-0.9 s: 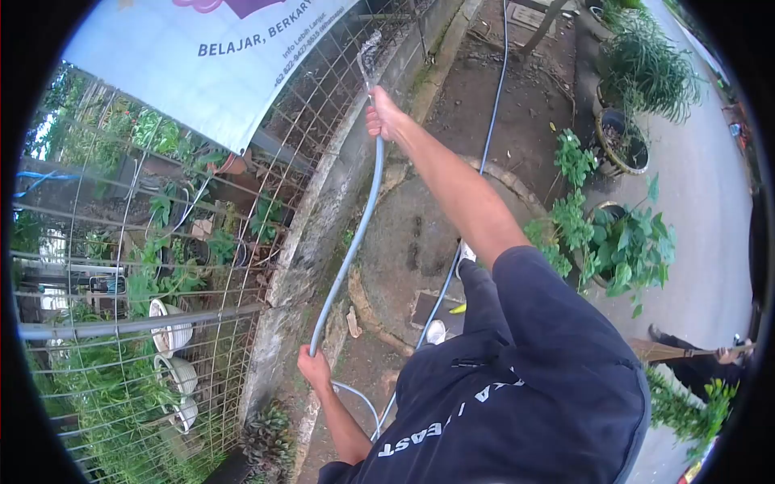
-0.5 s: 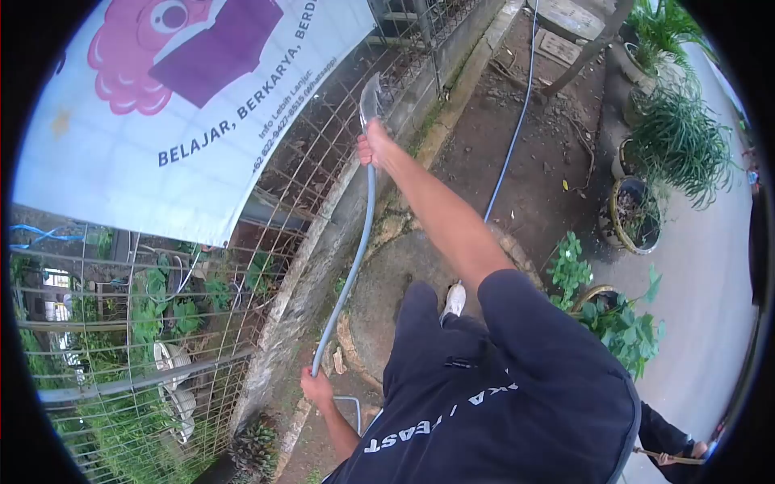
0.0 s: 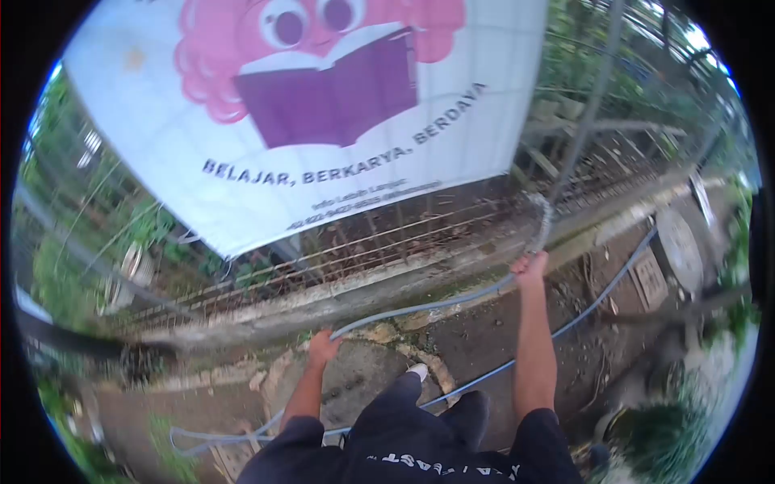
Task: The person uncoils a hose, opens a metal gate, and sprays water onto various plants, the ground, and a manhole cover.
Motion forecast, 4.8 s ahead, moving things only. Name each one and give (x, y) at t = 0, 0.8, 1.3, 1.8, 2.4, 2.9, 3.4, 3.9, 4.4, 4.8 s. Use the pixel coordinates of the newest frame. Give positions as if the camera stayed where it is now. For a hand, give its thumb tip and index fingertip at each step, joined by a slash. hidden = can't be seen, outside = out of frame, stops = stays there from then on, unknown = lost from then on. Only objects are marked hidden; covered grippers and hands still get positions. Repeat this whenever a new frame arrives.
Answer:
long blue-grey garden hose: (424, 306) (440, 397) (275, 452) (165, 431) (177, 431) (174, 441) (180, 477) (180, 477) (181, 461) (186, 455)
left hand: (342, 339)/(332, 340) (395, 346)/(403, 340) (188, 412)/(197, 411) (115, 450)/(119, 451) (147, 472)/(148, 469) outside/(160, 482) outside outside (145, 474)/(146, 471) (139, 454)/(143, 454)
right hand: (539, 250)/(531, 260) (404, 343)/(404, 343) (240, 439)/(237, 429) (214, 374)/(217, 370) (206, 372)/(205, 368) (190, 385)/(190, 381) (186, 420)/(184, 418) (185, 422)/(182, 420) (192, 400)/(189, 397) (193, 398)/(192, 396)

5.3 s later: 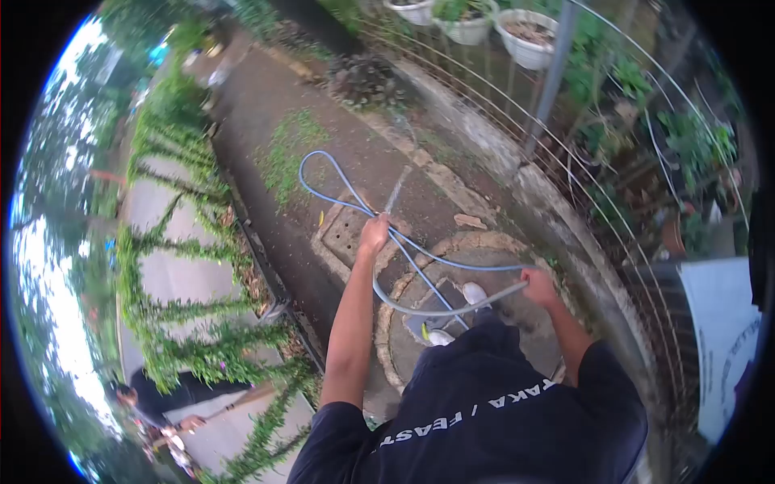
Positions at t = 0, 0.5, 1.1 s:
long blue-grey garden hose: (436, 313) (488, 388) (539, 465)
left hand: (382, 214)/(386, 230) (485, 263)/(484, 278) (581, 380)/(575, 391)
right hand: (516, 284)/(526, 284) (565, 414)/(563, 421) outside

